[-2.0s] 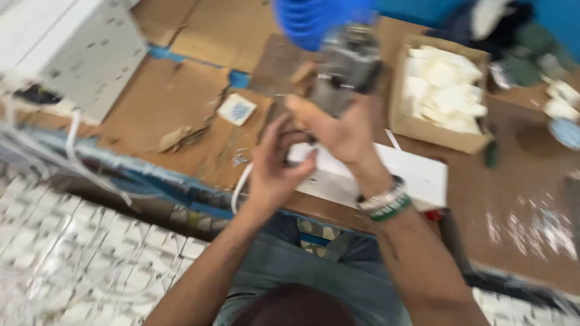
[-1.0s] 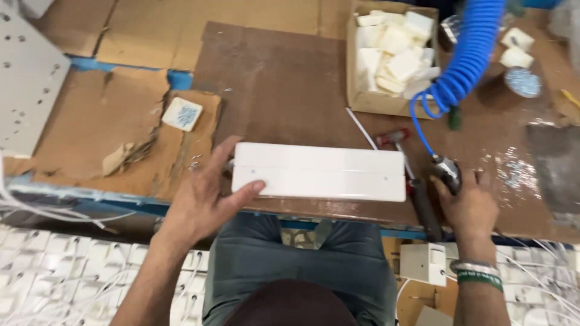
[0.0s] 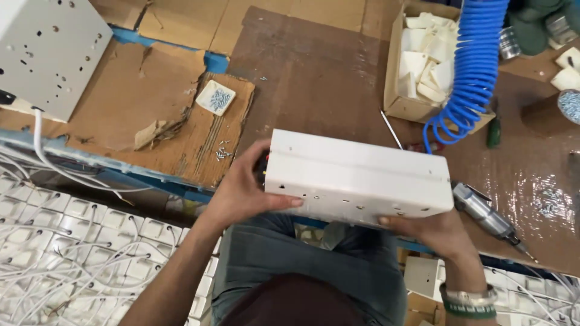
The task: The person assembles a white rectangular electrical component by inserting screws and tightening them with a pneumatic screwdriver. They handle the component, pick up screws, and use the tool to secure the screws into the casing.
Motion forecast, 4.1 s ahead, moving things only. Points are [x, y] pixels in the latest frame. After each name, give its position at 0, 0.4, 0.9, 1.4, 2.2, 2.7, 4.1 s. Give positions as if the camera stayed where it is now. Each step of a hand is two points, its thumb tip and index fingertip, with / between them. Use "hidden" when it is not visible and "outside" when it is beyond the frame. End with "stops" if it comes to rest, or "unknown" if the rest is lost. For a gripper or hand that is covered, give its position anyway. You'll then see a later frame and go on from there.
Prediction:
white rectangular casing with cord: [359, 179] [362, 164] [352, 163] [353, 164] [343, 164] [331, 174] [352, 170]
red-headed mallet with black grip: [457, 218] [457, 218] [457, 218] [454, 219] [539, 172] [397, 93] [550, 184]
left hand: [298, 204]/[285, 143] [320, 182]/[296, 110] [375, 198]/[343, 136] [372, 195]/[343, 137] [365, 200]/[340, 143] [357, 210]/[332, 157] [415, 209]/[390, 148]
right hand: [383, 221]/[396, 180] [427, 191]/[436, 148] [471, 170]/[431, 149] [450, 229]/[469, 222] [525, 235]/[503, 206] [440, 129]/[431, 85] outside

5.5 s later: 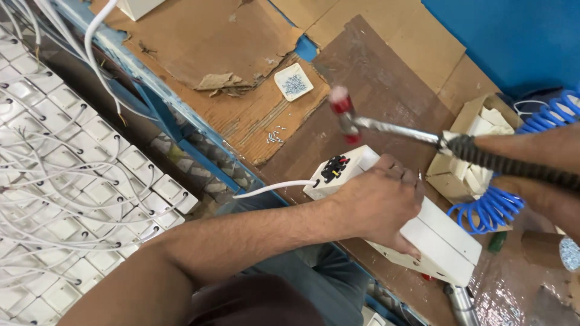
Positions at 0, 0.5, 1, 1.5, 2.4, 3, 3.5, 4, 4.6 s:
white rectangular casing with cord: [394, 214] [399, 216] [412, 224] [398, 220] [391, 217] [402, 223] stops
silver pneumatic screwdriver with blue hose: [464, 308] [464, 308] [464, 308] [464, 308] [464, 308] hidden hidden outside [508, 257]
red-headed mallet with black grip: hidden hidden outside [541, 302] [501, 325] hidden hidden [493, 306] [493, 306]
small silver screw: hidden hidden hidden hidden hidden hidden hidden [306, 124] [356, 210]
left hand: [412, 262]/[396, 194] [417, 261]/[400, 193] [423, 268]/[419, 199] [437, 278]/[447, 214] [436, 280]/[452, 215] [438, 242]/[457, 227] [291, 131]/[287, 128] [301, 127]/[295, 123] [341, 209]/[352, 202]

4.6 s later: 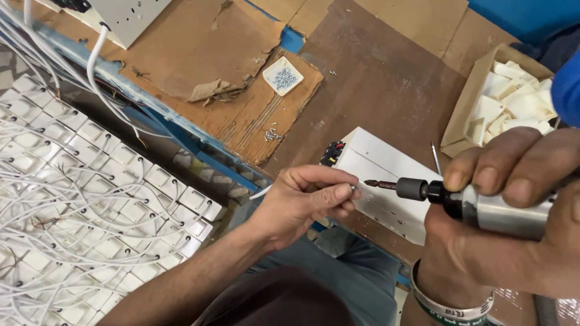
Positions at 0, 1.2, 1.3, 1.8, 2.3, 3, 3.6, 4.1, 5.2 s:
silver pneumatic screwdriver with blue hose: [503, 210] [488, 160] [490, 137] [476, 109] [462, 106] [446, 109] [438, 100] [440, 104] outside
small silver screw: [354, 187] [375, 165] [374, 159] [370, 157] [367, 162] [369, 161] [371, 161] [370, 162] [365, 149]
left hand: [338, 189]/[350, 180] [372, 174]/[374, 125] [369, 170]/[366, 112] [367, 167]/[356, 114] [371, 162]/[353, 110] [371, 162]/[352, 109] [371, 163]/[355, 113] [372, 163]/[357, 113] [296, 118]/[292, 116]
right hand: [533, 186]/[522, 199] [516, 128]/[511, 105] [473, 103]/[504, 83] [439, 89]/[473, 73] [419, 116]/[439, 100] [421, 109]/[431, 101] [402, 112]/[422, 94] [395, 120]/[422, 104] [523, 294]/outside

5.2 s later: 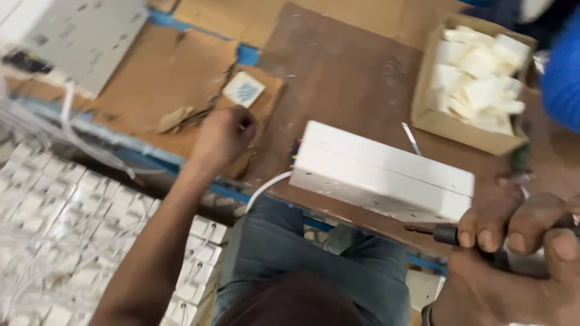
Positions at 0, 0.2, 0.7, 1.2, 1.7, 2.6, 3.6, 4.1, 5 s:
silver pneumatic screwdriver with blue hose: [526, 254] outside outside outside outside outside outside outside outside
small silver screw: hidden hidden [430, 251] [430, 246] [470, 200] [458, 186] stops
left hand: [254, 126]/[251, 125] [339, 205]/[344, 194] [428, 253]/[438, 243] [428, 250]/[436, 240] [479, 206]/[514, 165] [465, 188]/[482, 142] [460, 187]/[487, 134] [455, 188]/[483, 133] [455, 186]/[485, 134]
right hand: [472, 249]/[537, 240] outside outside outside outside [528, 141]/[559, 121] [529, 144]/[544, 135] [526, 146]/[546, 129] [528, 152]/[543, 128]

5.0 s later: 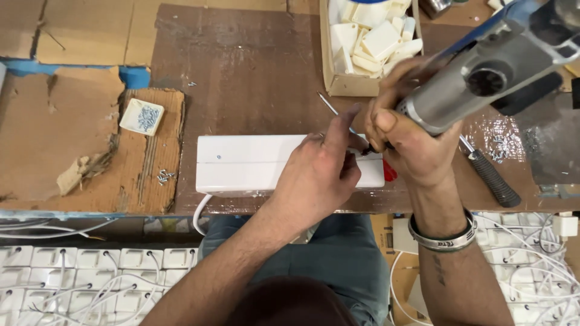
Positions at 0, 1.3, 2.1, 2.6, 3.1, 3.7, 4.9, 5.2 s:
white rectangular casing with cord: [290, 164] [258, 150] [321, 179] [271, 175] [284, 175] [296, 186] [301, 198] [301, 199]
silver pneumatic screwdriver with blue hose: [467, 86] [469, 187] [445, 165] [447, 171] [451, 180] stops
small silver screw: [363, 153] [316, 135] hidden hidden hidden hidden hidden hidden
left hand: [348, 165]/[351, 105] [264, 148]/[258, 131] [281, 178]/[255, 148] [264, 206]/[236, 167] [191, 208]/[162, 132] [242, 263]/[217, 196] [298, 264]/[269, 213] [299, 270]/[271, 214]
right hand: [378, 119]/[389, 87] [437, 183]/[470, 175] [412, 131]/[414, 117] unknown

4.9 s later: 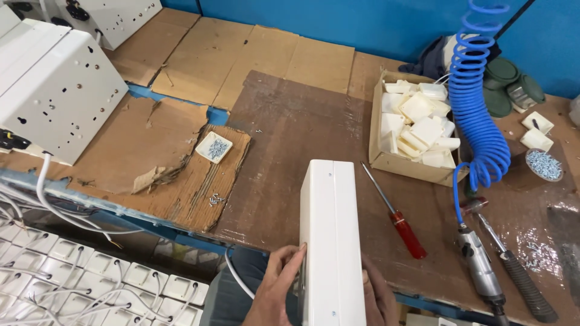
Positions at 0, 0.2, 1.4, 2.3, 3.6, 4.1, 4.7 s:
white rectangular casing with cord: [332, 245] [332, 244] [334, 227] [374, 79] [380, 50] stops
left hand: [319, 305]/[301, 248] [318, 311]/[303, 250] [302, 300]/[298, 224] [351, 135]/[338, 102] [324, 211]/[321, 191] [268, 131]/[265, 136] [204, 108]/[216, 101]
right hand: [364, 267]/[357, 253] [364, 284]/[367, 259] [308, 325]/[324, 280] [354, 152]/[371, 144] [356, 159]/[359, 153] [354, 160]/[358, 156] [349, 160]/[355, 156]

